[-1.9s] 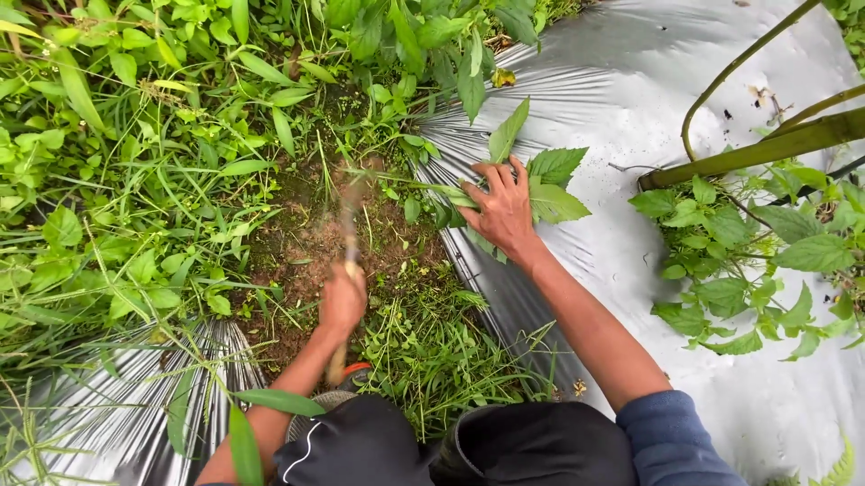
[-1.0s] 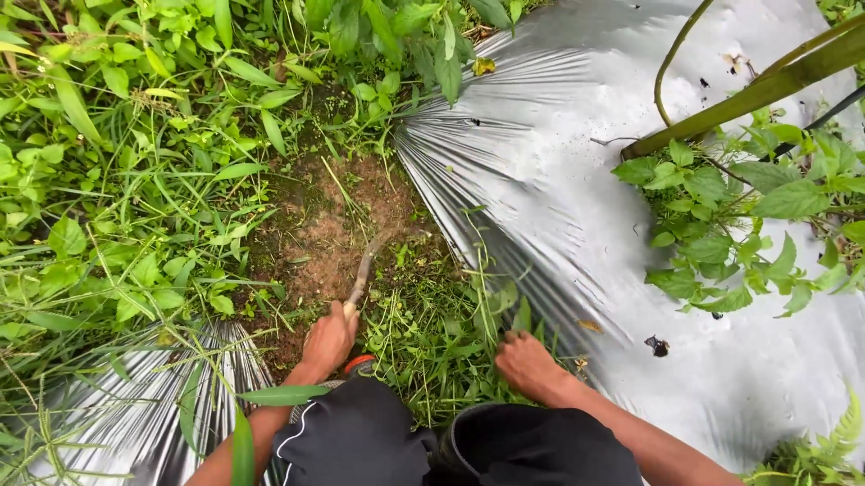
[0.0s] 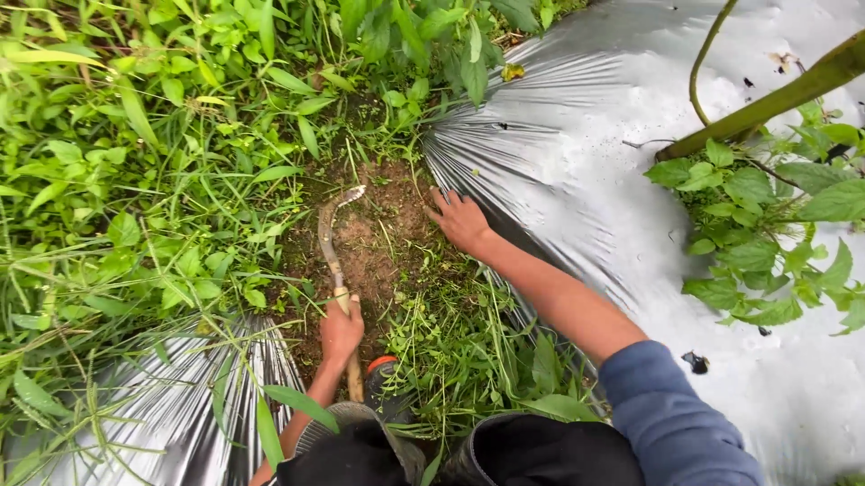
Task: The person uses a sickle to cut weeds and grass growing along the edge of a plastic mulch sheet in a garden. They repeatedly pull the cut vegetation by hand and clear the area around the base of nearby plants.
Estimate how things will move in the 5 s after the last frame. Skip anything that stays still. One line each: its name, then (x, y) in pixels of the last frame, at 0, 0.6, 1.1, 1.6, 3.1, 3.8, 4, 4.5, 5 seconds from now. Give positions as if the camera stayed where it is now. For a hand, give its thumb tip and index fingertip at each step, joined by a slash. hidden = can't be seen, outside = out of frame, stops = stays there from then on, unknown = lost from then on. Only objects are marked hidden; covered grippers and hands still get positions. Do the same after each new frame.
curved sickle with wooden handle: (339, 282) (353, 306) (331, 200) (339, 180) (300, 182) (316, 168) (309, 170) (301, 170) (310, 224)
left hand: (356, 304)/(350, 311) (357, 325)/(349, 332) (346, 210)/(341, 223) (353, 193)/(353, 206) (315, 187)/(310, 202) (330, 175)/(328, 188) (327, 184)/(321, 198) (317, 184)/(313, 195) (320, 244)/(306, 251)
right hand: (447, 223)/(429, 210) (449, 259)/(453, 256) (494, 166)/(494, 153) (497, 155)/(502, 149) (495, 167)/(506, 164) (491, 169)/(503, 165) (487, 166)/(500, 162) stops

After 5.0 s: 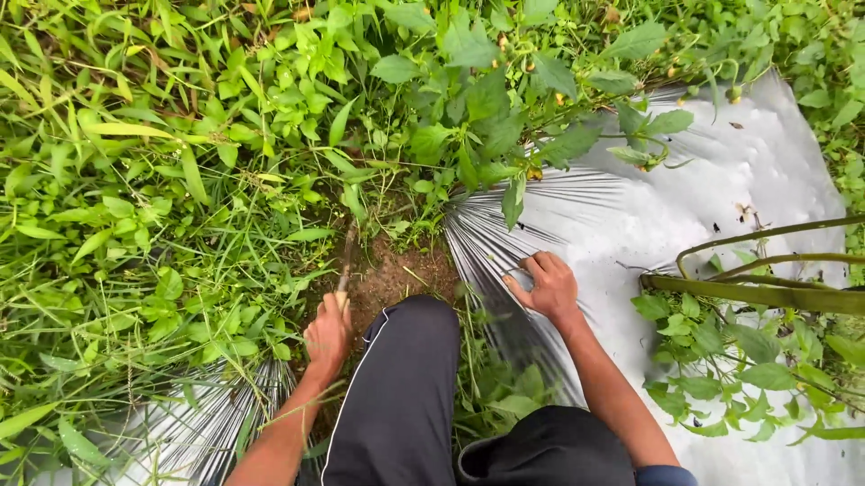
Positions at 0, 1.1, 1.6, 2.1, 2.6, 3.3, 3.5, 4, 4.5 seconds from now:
curved sickle with wooden handle: (342, 285) (319, 286) (320, 268) (315, 267) (337, 266) (329, 280) (333, 288) (310, 282) (353, 287)
left hand: (350, 304)/(336, 309) (325, 296)/(319, 300) (331, 275)/(325, 283) (322, 274)/(321, 285) (337, 267)/(338, 279) (337, 286)/(331, 298) (337, 289)/(334, 301) (332, 289)/(327, 299) (351, 289)/(346, 299)
right hand: (506, 274)/(522, 267) (414, 279)/(414, 280) (422, 306)/(416, 299) (485, 196)/(499, 196) (481, 195)/(501, 203) stops

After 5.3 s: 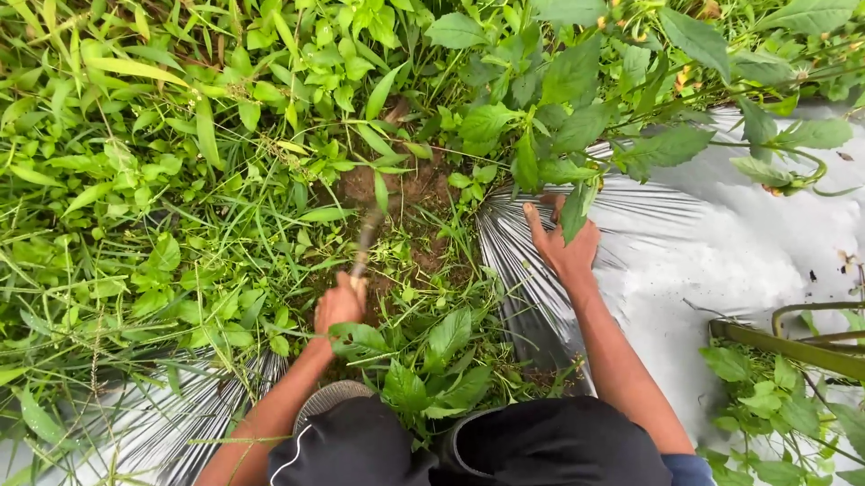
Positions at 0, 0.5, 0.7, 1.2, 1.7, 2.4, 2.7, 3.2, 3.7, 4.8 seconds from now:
curved sickle with wooden handle: (357, 273) (354, 265) (351, 270) (326, 239) (327, 242) (387, 265) (356, 256) (384, 299) (342, 260) (337, 274)
left hand: (362, 284)/(354, 292) (363, 281)/(355, 289) (359, 284)/(352, 293) (340, 247)/(338, 254) (334, 245)/(340, 254) (383, 274)/(380, 284) (363, 267)/(363, 275) (385, 311)/(374, 314) (356, 279)/(352, 289) (357, 290)/(346, 299)

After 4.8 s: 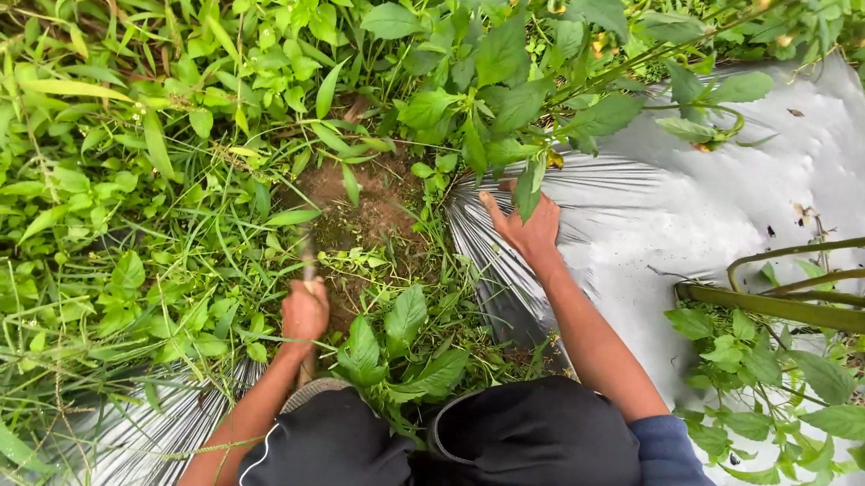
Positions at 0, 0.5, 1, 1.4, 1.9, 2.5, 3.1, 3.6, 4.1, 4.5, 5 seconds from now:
curved sickle with wooden handle: (308, 274) (313, 263) (362, 284) (343, 284) (301, 327) (273, 332) (153, 474) outside outside outside outside
left hand: (330, 287)/(321, 298) (336, 273)/(331, 284) (365, 296)/(351, 303) (343, 297)/(332, 305) (310, 344)/(301, 348) (290, 345)/(291, 352) (191, 476)/outside outside outside outside outside
right hand: (485, 197)/(503, 190) (483, 198)/(503, 194) (481, 199)/(502, 194) (479, 198)/(502, 196) (483, 197)/(506, 200) (371, 362)/(329, 315) (401, 264)/(409, 258) (289, 428)/(286, 398) (234, 322)/(226, 311) (222, 338)/(209, 324) (240, 321)/(241, 308)

